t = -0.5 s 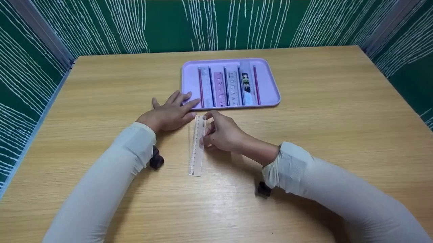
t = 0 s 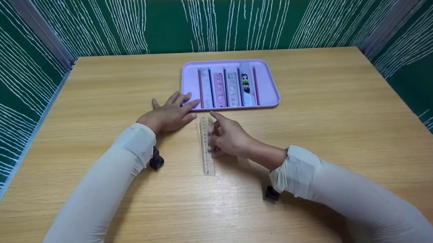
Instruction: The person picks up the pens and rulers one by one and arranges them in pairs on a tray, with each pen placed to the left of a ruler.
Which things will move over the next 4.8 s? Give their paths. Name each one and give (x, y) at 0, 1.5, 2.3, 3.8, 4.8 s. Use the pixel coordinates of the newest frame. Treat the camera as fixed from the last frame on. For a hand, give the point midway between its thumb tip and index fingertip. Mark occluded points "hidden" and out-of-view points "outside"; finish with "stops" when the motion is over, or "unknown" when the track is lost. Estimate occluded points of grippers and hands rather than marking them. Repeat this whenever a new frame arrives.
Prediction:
clear plastic ruler: (207, 146) (234, 133) (260, 107) (264, 84) (262, 87)
right hand: (218, 125) (246, 121) (272, 100) (277, 81) (275, 84)

